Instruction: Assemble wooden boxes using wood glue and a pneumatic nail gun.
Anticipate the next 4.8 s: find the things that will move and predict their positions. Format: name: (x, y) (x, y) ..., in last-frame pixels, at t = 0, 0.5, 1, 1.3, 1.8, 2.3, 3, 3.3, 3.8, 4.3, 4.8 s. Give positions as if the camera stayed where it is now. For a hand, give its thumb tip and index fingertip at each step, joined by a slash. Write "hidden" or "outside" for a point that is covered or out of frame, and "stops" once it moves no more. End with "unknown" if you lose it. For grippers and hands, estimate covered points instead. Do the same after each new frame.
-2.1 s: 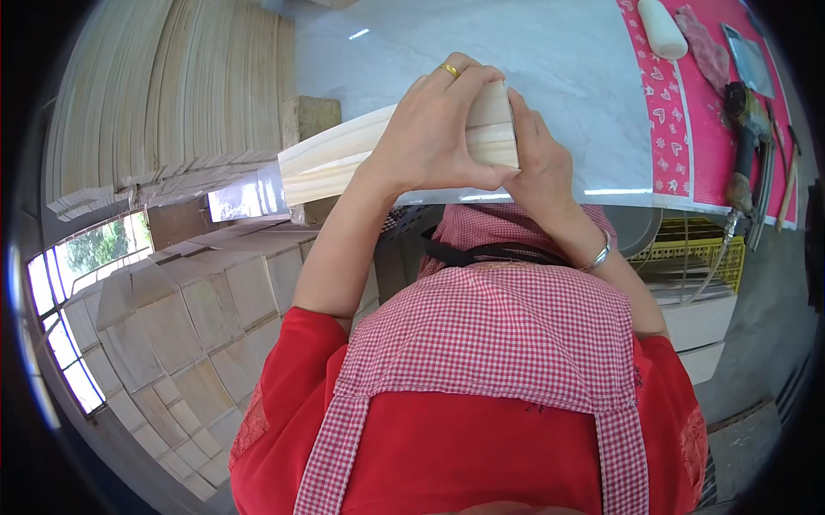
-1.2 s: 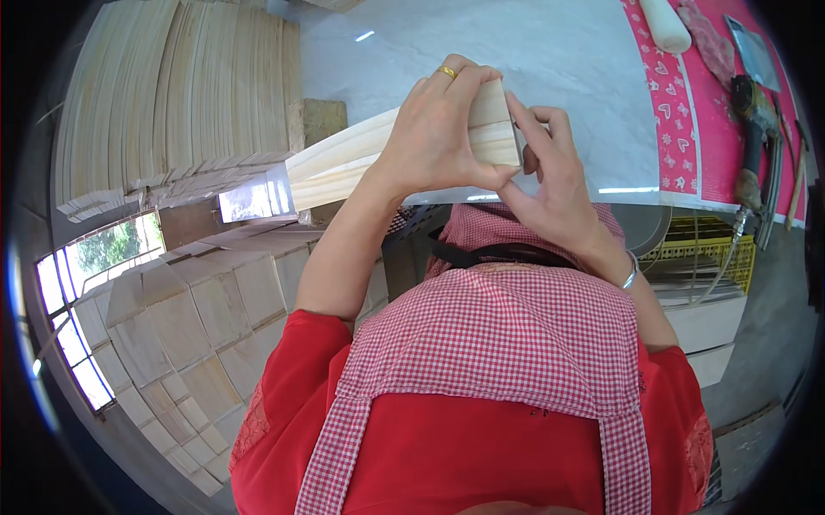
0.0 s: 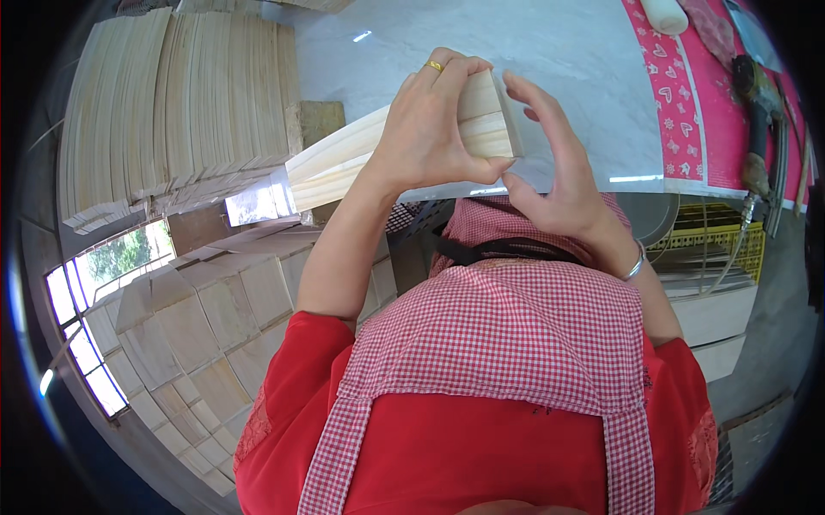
long striped wooden board: (378, 147) (375, 147) (382, 139) (396, 126) (392, 122) (390, 131) (404, 121) (407, 122) (402, 128) (405, 151) (392, 30)
pneumatic nail gun: (759, 109) (759, 109) (760, 100) (768, 90) (662, 110) (590, 124) (504, 73) (457, 63) (436, 54) (743, 75) (733, 93)
left hand: (496, 155)/(485, 71) (500, 151)/(488, 68) (508, 142)/(493, 66) (519, 131)/(500, 55) (522, 134)/(501, 55) (515, 147)/(485, 72) (530, 140)/(498, 62) (531, 140)/(498, 64) (529, 148)/(498, 63) (440, 120)/(409, 88) (340, 31)/(357, 19)
right hand: (512, 168)/(516, 83) (542, 229)/(530, 146) (749, 136)/(773, 123) (764, 114)/(777, 100) (696, 151)/(694, 90) (665, 171)/(645, 106) (628, 110)/(620, 47) (588, 62)/(593, 14) (593, 47)/outside (760, 126)/(765, 85) (732, 74)/(750, 54)

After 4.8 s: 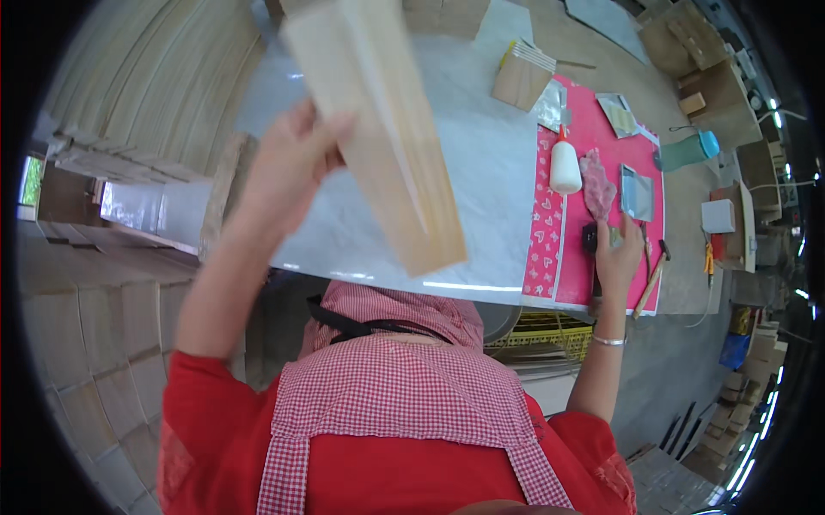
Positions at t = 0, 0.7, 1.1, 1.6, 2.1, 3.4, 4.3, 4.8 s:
long striped wooden board: (380, 129) (361, 220) (359, 212) (359, 212) (358, 214) (380, 202) stops
small wooden end panel: hidden (531, 82) (574, 223) (522, 258) (501, 252) (485, 235) (488, 239) (492, 236)
pneumatic nail gun: (598, 245) (611, 267) stops
left hand: (350, 108)/(356, 99) (325, 246)/(337, 239) (414, 301)/(421, 252) (472, 271)/(477, 219) (448, 258)/(464, 199) (466, 265)/(492, 197) stops
right hand: (601, 224)/(625, 211) (502, 87)/(555, 99) (566, 249)/(585, 164) (513, 281)/(516, 275) (482, 261)/(498, 242) (451, 251)/(485, 212) (450, 278)/(490, 219) (464, 299)/(482, 261)

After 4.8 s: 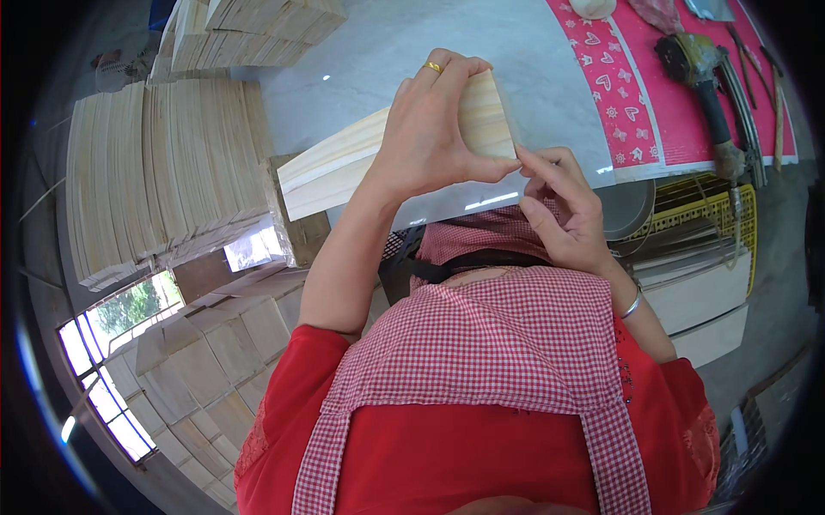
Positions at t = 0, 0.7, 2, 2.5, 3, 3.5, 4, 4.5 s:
long striped wooden board: (376, 148) (381, 148) (368, 151) (366, 152) (366, 153) (352, 168) (413, 136) (428, 155)
small wooden end panel: hidden hidden hidden hidden hidden hidden (273, 157) (317, 194)
small wooden end panel: (507, 116) (505, 118) hidden hidden hidden (502, 159) (504, 53) (531, 110)
pneumatic nail gun: (704, 88) (700, 76) (572, 118) (548, 30) (535, 14) (725, 45) (724, 79) (722, 95)
white glue bottle with red nozzle: (593, 5) (593, 5) (593, 5) (593, 5) (593, 5) (593, 5) (593, 5) outside
left hand: (508, 162)/(486, 73) (512, 151)/(486, 67) (525, 144)/(496, 61) (528, 142)/(486, 68) (527, 141)/(485, 68) (488, 131)/(427, 56) (399, 154)/(386, 134) (460, 183)/(446, 140)
right hand: (526, 204)/(518, 150) (699, 105)/(719, 75) (628, 172)/(614, 108) (602, 69)/(585, 12) (591, 54)/(574, 0) (732, 103)/(734, 62) (716, 101)/(736, 78) (554, 4)/outside

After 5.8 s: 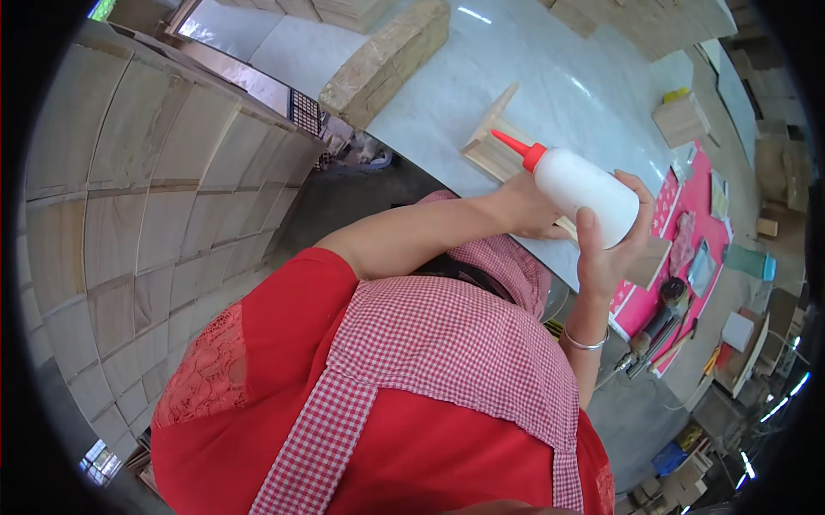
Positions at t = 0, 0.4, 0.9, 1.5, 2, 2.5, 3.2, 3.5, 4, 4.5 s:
long striped wooden board: (548, 196) (543, 196) (550, 193) (551, 195) (524, 167) (531, 168) (531, 170) (531, 166) (533, 178) (533, 178)
small wooden end panel: (491, 126) (493, 126) (496, 129) (494, 129) (436, 77) (432, 72) (428, 74) (429, 77) (448, 89) (472, 106)
small wooden end panel: (648, 261) (649, 263) (647, 265) (647, 266) (615, 233) (609, 225) (606, 226) (604, 226) (638, 258) (638, 258)
white glue bottle with red nozzle: (583, 193) (576, 195) (591, 165) (588, 168) (695, 286) (672, 317) (693, 282) (691, 288) (668, 199) (676, 208)
left hand: (566, 234)/(590, 200) (569, 239)/(598, 204) (575, 239)/(593, 193) (571, 239)/(591, 196) (528, 201)/(556, 162) (520, 194)/(553, 158) (517, 196)/(550, 159) (519, 196)/(549, 157) (580, 133)/(619, 83) unknown
right hand: (577, 206)/(622, 174) (565, 211)/(616, 177) (582, 174)/(626, 153) (588, 173)/(623, 157) (708, 307)/(709, 282) (676, 321)/(683, 308) (690, 279)/(701, 273) (680, 287)/(691, 287) (659, 198)/(669, 207) (669, 240)/(677, 244)

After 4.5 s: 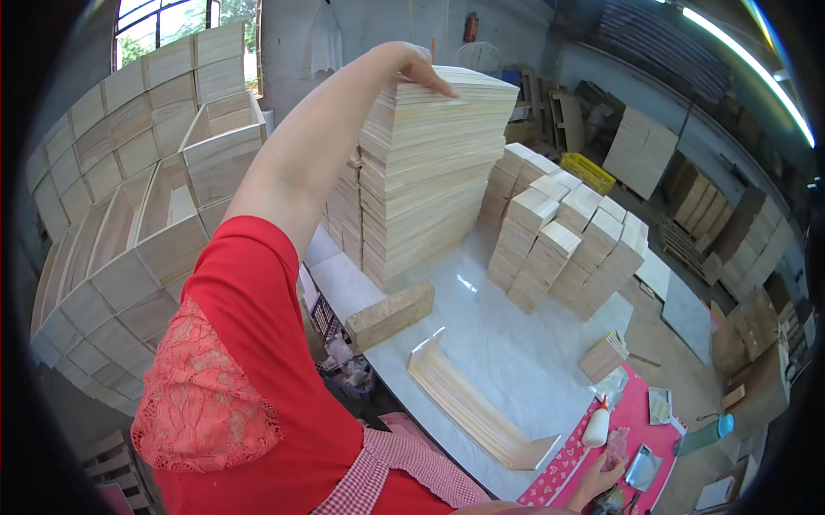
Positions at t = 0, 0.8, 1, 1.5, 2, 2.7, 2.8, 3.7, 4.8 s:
small wooden end panel: (535, 452) (535, 452) (535, 452) (535, 452) (535, 452) (513, 434) (512, 434) (517, 436) (525, 434)
long pale wooden board: (451, 77) (555, 166) (560, 302) (543, 367) (520, 374) (470, 374) (470, 375) stops
left hand: (461, 92)/(422, 77) (524, 126)/(514, 124) (543, 261)/(539, 263) (556, 405)/(610, 367) (547, 448)/(597, 406) (497, 446)/(540, 411) (498, 448)/(540, 411) stops
right hand: (605, 457)/(616, 458) (616, 428)/(621, 421) (639, 397)/(637, 383) (599, 421)/(601, 412) (573, 433)/(575, 423) (490, 454)/(534, 422) (490, 454)/(533, 420) (488, 454)/(531, 422) (484, 472)/(519, 451)

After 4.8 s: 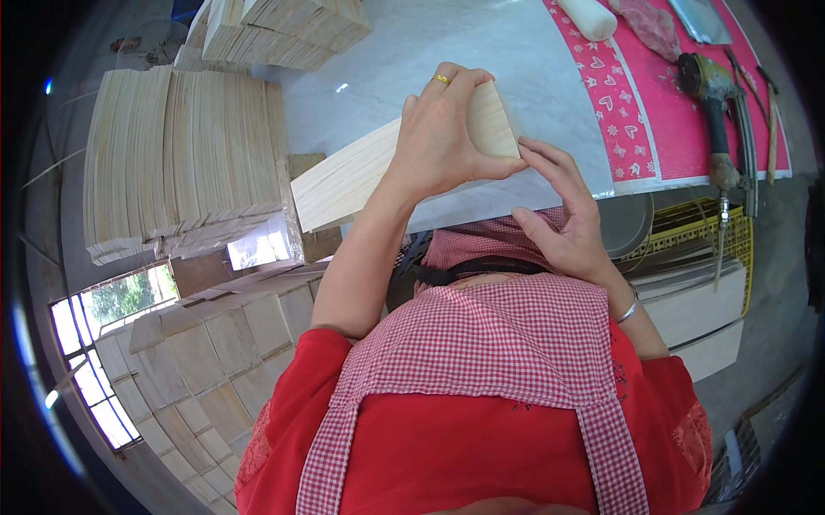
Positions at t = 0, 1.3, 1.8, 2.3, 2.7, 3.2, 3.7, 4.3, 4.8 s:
small wooden end panel: (509, 120) hidden hidden hidden hidden hidden hidden (556, 139) (556, 139)
pneumatic nail gun: (714, 107) (715, 88) (644, 113) (581, 120) (589, 104) (553, 32) (539, 22) (685, 55) (709, 129)
long pale wooden board: (389, 160) (407, 149) (408, 139) (407, 138) (409, 136) (410, 143) (411, 144) (437, 127) (437, 127)
left hand: (515, 165)/(488, 82) (532, 147)/(497, 72) (532, 149)/(499, 67) (534, 145)/(503, 68) (538, 143)/(499, 68) (538, 150)/(494, 87) (539, 152)/(495, 87) (447, 195)/(425, 169) (536, 242)/(544, 205)
right hand: (523, 214)/(521, 151) (710, 107)/(729, 98) (663, 143)/(665, 92) (626, 157)/(619, 98) (632, 149)/(620, 82) (594, 71)/(584, 20) (584, 59)/(571, 8) (702, 111)/(694, 58) (699, 161)/(708, 145)

